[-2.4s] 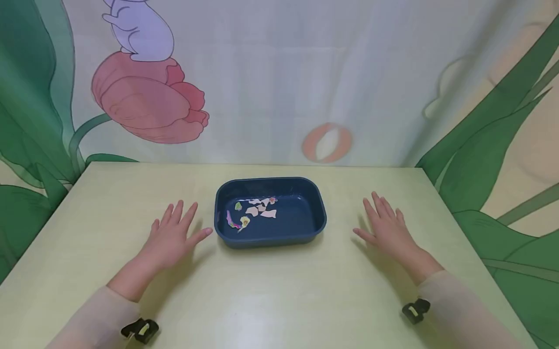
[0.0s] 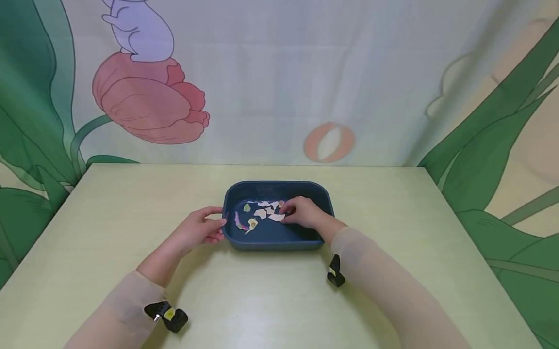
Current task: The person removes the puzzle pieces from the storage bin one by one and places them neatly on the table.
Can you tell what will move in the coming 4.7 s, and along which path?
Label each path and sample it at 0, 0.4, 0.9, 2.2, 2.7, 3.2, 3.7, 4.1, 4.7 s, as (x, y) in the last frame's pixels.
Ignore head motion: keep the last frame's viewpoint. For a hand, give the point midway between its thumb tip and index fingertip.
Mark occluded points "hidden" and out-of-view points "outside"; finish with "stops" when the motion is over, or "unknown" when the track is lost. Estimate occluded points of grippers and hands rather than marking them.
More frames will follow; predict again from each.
purple puzzle piece with white back: (277, 217) (278, 219) (275, 211) (287, 202) (301, 198) (316, 199) (329, 199) (340, 199) (346, 202)
right hand: (280, 215) (279, 217) (280, 208) (293, 197) (307, 194) (320, 195) (333, 195) (341, 196) (346, 199)

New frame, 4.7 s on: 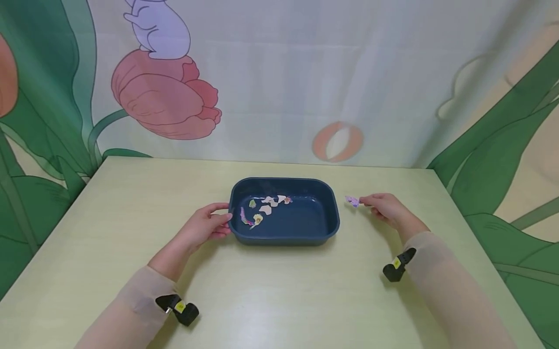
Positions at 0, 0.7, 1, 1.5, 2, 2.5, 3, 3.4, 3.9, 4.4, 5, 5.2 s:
right hand: (353, 199) (352, 205) (354, 203) (340, 192) (334, 188) (315, 184) (297, 186) (281, 187) (284, 196) (287, 202) (284, 204) (283, 205)

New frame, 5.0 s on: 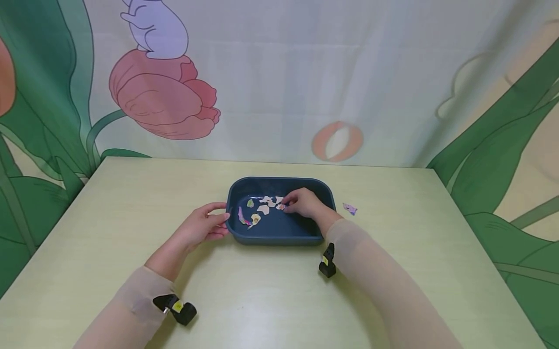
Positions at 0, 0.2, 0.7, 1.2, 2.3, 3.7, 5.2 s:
small pink puzzle piece: (281, 207) (281, 207) (278, 208) (275, 208) (272, 206) (276, 204) (317, 194)
right hand: (283, 204) (282, 205) (280, 206) (278, 208) (274, 205) (278, 202) (315, 194)

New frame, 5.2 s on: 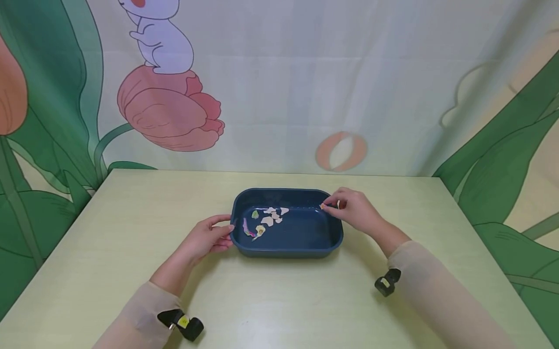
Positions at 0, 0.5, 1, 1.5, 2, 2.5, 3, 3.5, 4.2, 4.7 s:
small pink puzzle piece: (322, 206) (332, 206) (350, 207) (365, 213) (374, 220) stops
right hand: (320, 206) (328, 206) (345, 206) (360, 211) (367, 217) (368, 219) (367, 218) (363, 206) (318, 202) (288, 200)

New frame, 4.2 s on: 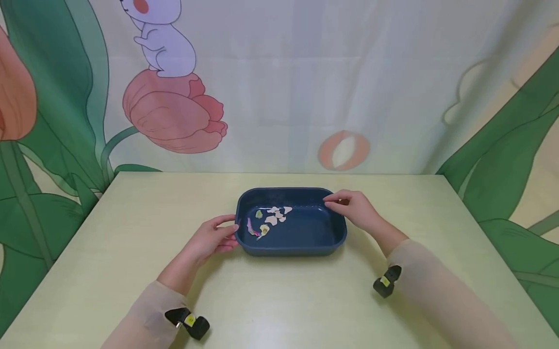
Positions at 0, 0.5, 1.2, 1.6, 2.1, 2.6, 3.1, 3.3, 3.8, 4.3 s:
cream patterned puzzle piece: (271, 220) (271, 220) (271, 220) (271, 222) (271, 230) (268, 228) (273, 225) (274, 226) (276, 222) (283, 212)
right hand: (321, 200) (291, 199) (274, 215) (274, 220) (270, 224) (271, 226) (274, 219) (273, 224) (274, 220) (282, 212)

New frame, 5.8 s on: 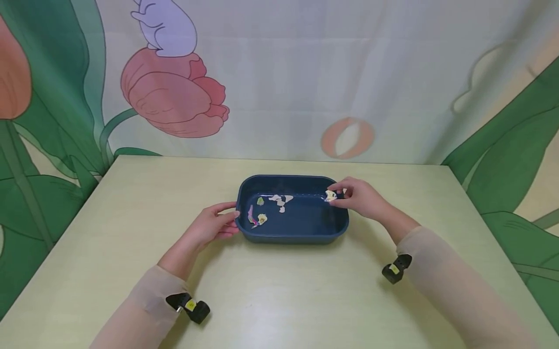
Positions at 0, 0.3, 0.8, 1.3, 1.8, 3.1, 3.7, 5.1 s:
cream patterned puzzle piece: (331, 196) (341, 198) (357, 199) (368, 201) (386, 199) (401, 210) (402, 211) hidden
right hand: (325, 195) (335, 198) (346, 199) (357, 200) (374, 198) (388, 207) (389, 203) (339, 186)

